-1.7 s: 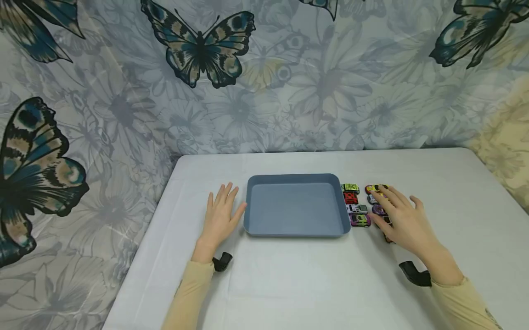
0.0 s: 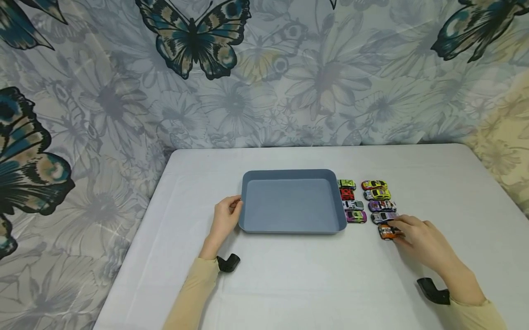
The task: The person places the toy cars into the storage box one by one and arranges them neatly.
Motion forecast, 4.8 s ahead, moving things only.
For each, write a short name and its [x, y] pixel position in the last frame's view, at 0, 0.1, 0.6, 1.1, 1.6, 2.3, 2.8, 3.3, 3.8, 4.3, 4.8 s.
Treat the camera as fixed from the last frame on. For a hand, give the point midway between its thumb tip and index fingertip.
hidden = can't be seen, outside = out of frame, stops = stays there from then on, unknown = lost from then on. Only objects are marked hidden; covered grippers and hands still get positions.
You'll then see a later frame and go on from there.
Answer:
orange and white toy car: [389, 232] [389, 232] [381, 212] [345, 193] [307, 190] [278, 184] [268, 182] [258, 184] stops
right hand: [400, 233] [400, 232] [392, 213] [355, 194] [314, 190] [285, 185] [274, 183] [265, 184] [263, 184] [262, 185] [270, 179]

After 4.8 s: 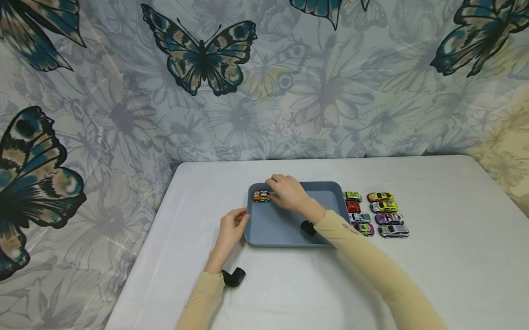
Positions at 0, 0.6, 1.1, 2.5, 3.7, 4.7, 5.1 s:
silver toy car: [393, 231] [393, 231] hidden [393, 230] [371, 209] [312, 203] [297, 205]
right hand: [275, 190] [317, 192] [363, 207] [406, 232] [383, 212] [322, 204] [307, 206]

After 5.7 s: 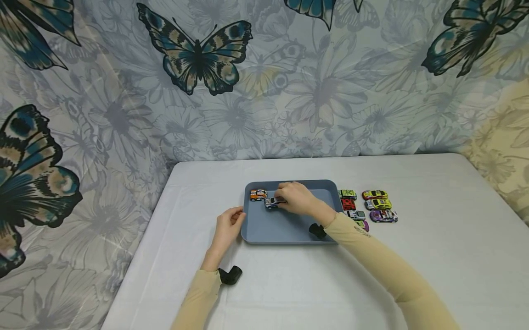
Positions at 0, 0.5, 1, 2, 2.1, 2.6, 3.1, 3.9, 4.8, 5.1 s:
silver toy car: [276, 203] [265, 205] [258, 204] stops
right hand: [284, 204] [273, 205] [267, 206] [283, 196] [290, 195] [326, 199] [367, 206] [395, 216] stops

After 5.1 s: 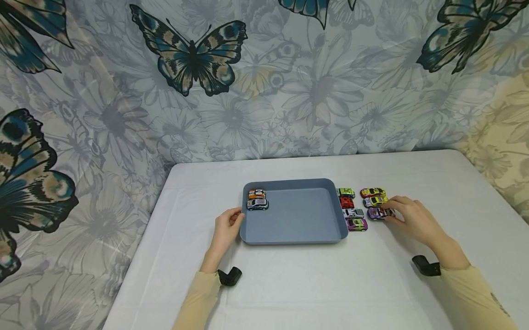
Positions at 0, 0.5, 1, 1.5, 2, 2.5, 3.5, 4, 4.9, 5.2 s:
purple and white toy car: [381, 213] [373, 206] [347, 198] [319, 198] [297, 200] [277, 205] [257, 210] stops
right hand: [392, 215] [384, 208] [357, 200] [328, 200] [306, 201] [285, 207] [265, 212] [264, 215] [278, 203] [298, 198]

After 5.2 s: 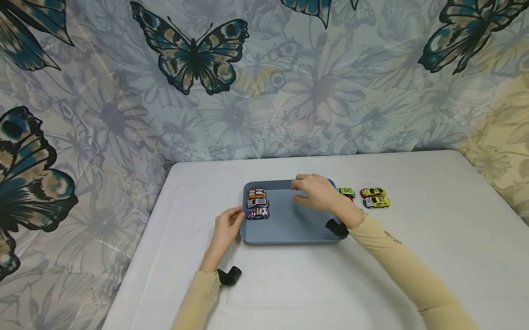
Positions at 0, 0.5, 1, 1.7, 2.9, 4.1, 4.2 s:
yellow and white toy car: [376, 202] [376, 202] [376, 202] [377, 201] [377, 199] [327, 194] [318, 196]
right hand: [299, 197] [342, 195] [380, 200] [387, 202] [387, 201] [336, 197] [328, 199]

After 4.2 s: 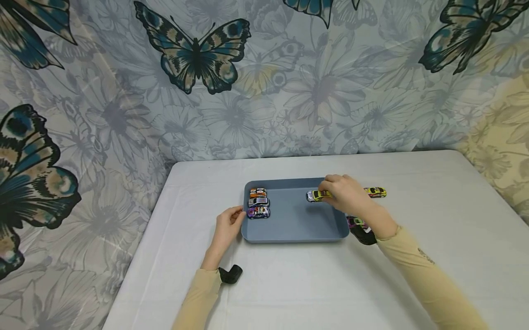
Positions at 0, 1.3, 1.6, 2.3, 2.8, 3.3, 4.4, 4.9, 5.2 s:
yellow and white toy car: [319, 195] [268, 214] [263, 219] [258, 221] stops
right hand: [329, 198] [277, 217] [271, 221] [267, 223] [266, 224] [267, 220] [353, 191] [378, 191] [382, 192]

